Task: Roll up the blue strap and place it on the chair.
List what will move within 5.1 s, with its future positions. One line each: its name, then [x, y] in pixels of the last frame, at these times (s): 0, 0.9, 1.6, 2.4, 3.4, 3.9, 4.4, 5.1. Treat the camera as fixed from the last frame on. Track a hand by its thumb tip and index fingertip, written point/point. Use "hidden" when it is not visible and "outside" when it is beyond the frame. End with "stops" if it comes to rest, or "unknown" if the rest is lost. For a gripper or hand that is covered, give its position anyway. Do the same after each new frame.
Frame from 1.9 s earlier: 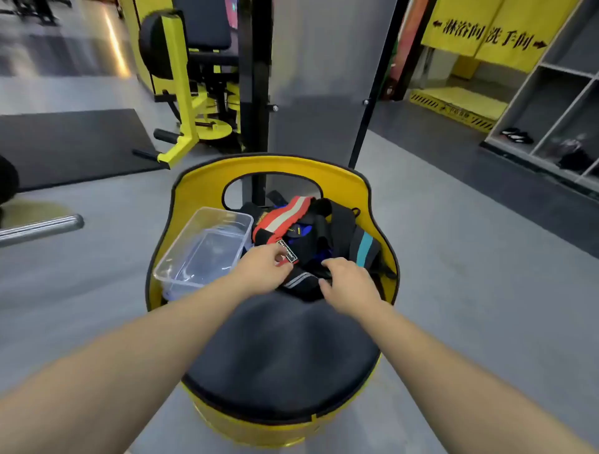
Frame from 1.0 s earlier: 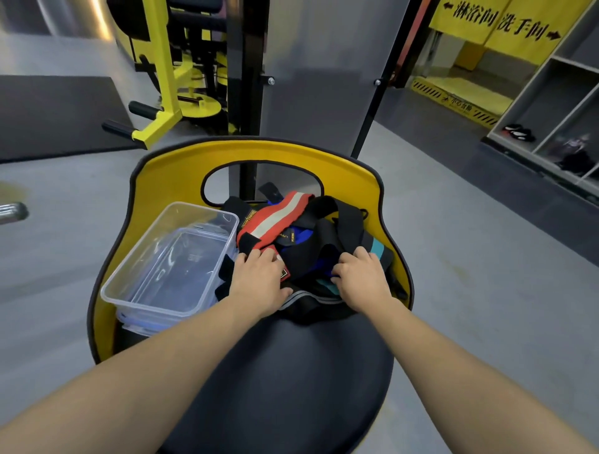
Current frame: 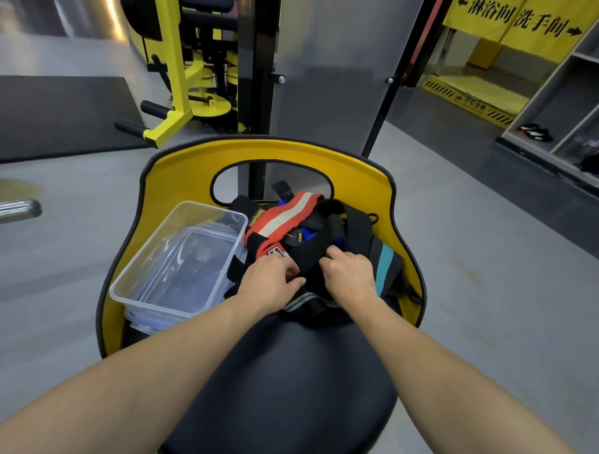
blue wrist strap: [309, 235] [330, 222] [237, 260] hidden [250, 411] [244, 351] stops
blue wrist strap: hidden hidden [354, 307] [354, 307] [354, 307] [354, 307] [315, 254] [349, 297]
red and white striped strap: [281, 221] [281, 201] stops
left hand: [305, 276]/[298, 270] [286, 215]/[301, 211] outside unknown
right hand: [332, 281]/[332, 281] [365, 172]/[357, 168] outside unknown

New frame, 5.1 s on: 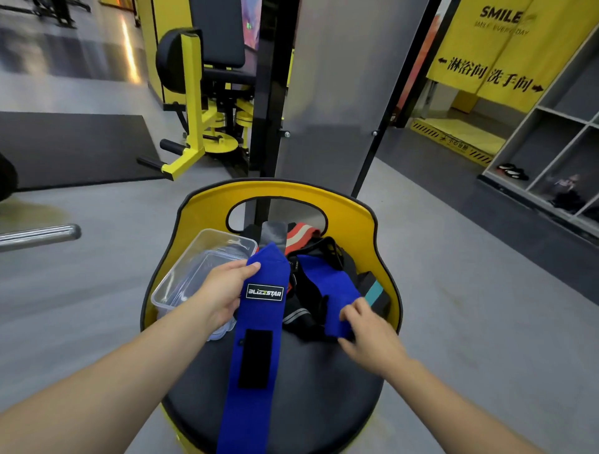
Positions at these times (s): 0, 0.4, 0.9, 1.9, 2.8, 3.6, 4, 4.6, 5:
blue wrist strap: [256, 346] [258, 345] [257, 338] [251, 324] [246, 338] [244, 341] [243, 340] [245, 340] [247, 344]
blue wrist strap: [334, 295] [330, 298] [319, 284] [315, 275] [313, 288] [356, 325] [315, 275] [351, 269] [358, 283]
left hand: [261, 264]/[264, 265] [264, 265]/[266, 265] [262, 261]/[265, 263] [282, 241]/[276, 237] [288, 257]/[286, 256] [287, 264]/[282, 265] [285, 267]/[280, 267] [279, 256]/[276, 260] [280, 260]/[277, 258]
right hand: [341, 337]/[345, 323] [320, 271]/[327, 265] [325, 269]/[323, 267] [322, 231]/[317, 229] [315, 250]/[315, 247] [328, 273]/[318, 249] [312, 250]/[317, 242] [342, 211]/[334, 214] [351, 249]/[345, 250]

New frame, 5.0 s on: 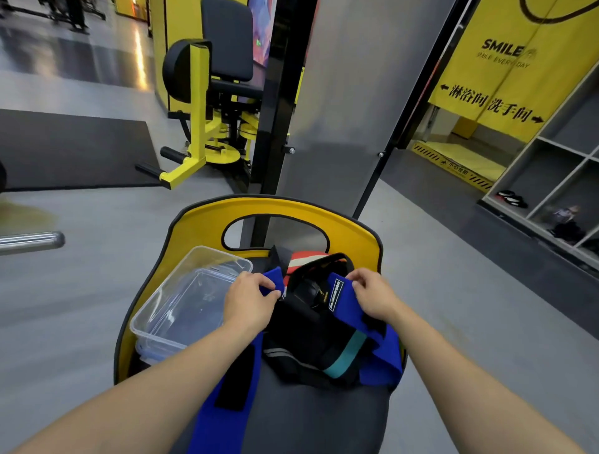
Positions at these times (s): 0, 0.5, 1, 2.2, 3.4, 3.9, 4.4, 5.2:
blue wrist strap: [234, 384] [231, 399] [233, 395] [241, 341] hidden hidden hidden hidden
blue wrist strap: [367, 328] [353, 325] [367, 313] [362, 305] hidden hidden hidden hidden
left hand: [277, 287]/[274, 285] [302, 310]/[288, 288] [311, 282]/[294, 277] [259, 245]/[271, 239] unknown
right hand: [354, 279]/[348, 279] [327, 270]/[326, 268] [352, 257]/[345, 258] [368, 230]/[364, 229] unknown

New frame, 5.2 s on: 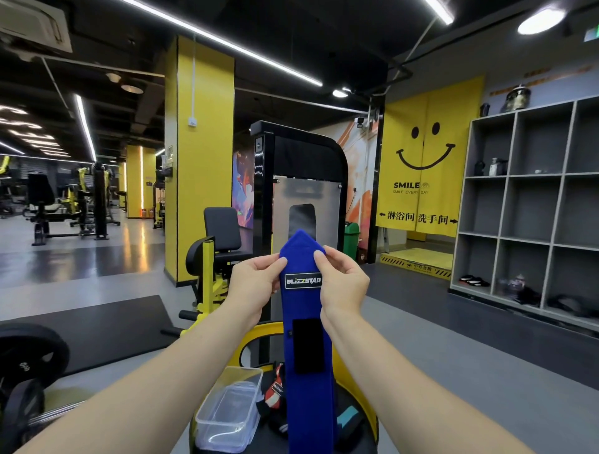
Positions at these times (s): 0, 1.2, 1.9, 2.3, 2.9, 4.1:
blue wrist strap: hidden [301, 335] [297, 408] [292, 447] [277, 425] [275, 439]
blue wrist strap: [307, 342] [301, 335] [297, 408] [292, 447] [277, 425] [275, 439]
left hand: [282, 256]/[283, 252] [272, 251]/[275, 248] [277, 299]/[283, 301] [276, 371]/[276, 374] [259, 360]/[260, 360] outside
right hand: [320, 248]/[325, 245] [311, 246]/[308, 239] [320, 294]/[316, 296] [304, 370]/[306, 370] [286, 362]/[289, 354] outside

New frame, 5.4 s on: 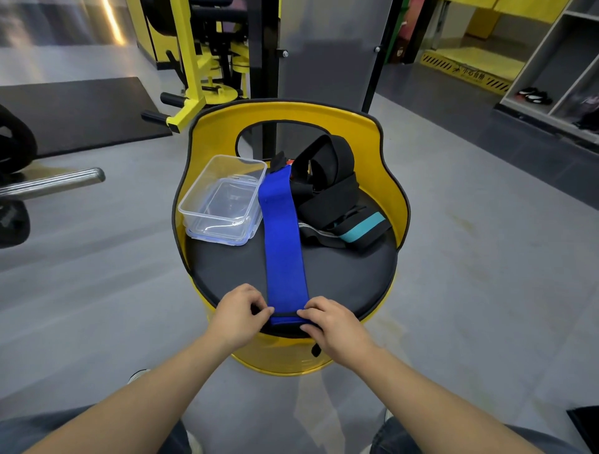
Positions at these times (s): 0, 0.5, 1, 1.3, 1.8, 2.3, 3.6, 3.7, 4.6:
left hand: [273, 305]/[269, 310] [284, 318]/[286, 314] [279, 303]/[284, 304] [286, 316]/[285, 298] [277, 289]/[276, 284] [275, 294]/[269, 281] [280, 295]/[279, 281] [277, 294]/[277, 274] [277, 283]/[270, 288]
right hand: [301, 321]/[297, 307] [301, 315]/[297, 303] [300, 300]/[303, 301] [304, 314]/[305, 299] [301, 288]/[302, 279] [304, 289]/[304, 278] [299, 295]/[299, 282] [301, 295]/[299, 277] [296, 296]/[297, 283]

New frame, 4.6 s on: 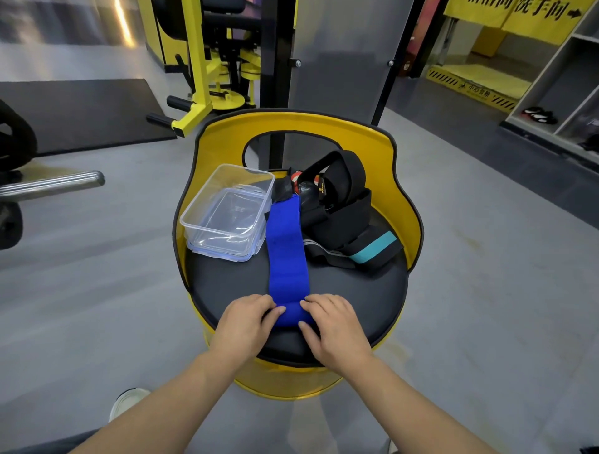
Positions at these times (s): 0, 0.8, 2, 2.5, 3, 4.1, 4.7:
blue wrist strap: [287, 267] [286, 276] [290, 273] [291, 278] [288, 283] [289, 286] [290, 299]
blue wrist strap: [287, 267] [286, 276] [290, 273] [291, 278] [288, 283] [289, 286] [290, 299]
left hand: [282, 307]/[274, 311] [283, 301]/[276, 297] [280, 291]/[274, 278] [285, 303]/[275, 283] [280, 288]/[272, 287] [279, 282]/[272, 283] [280, 310]/[271, 297]
right hand: [302, 322]/[303, 307] [305, 304]/[304, 293] [308, 296]/[309, 277] [301, 300]/[306, 287] [293, 298]/[302, 290] [301, 282]/[304, 288] [298, 320]/[304, 295]

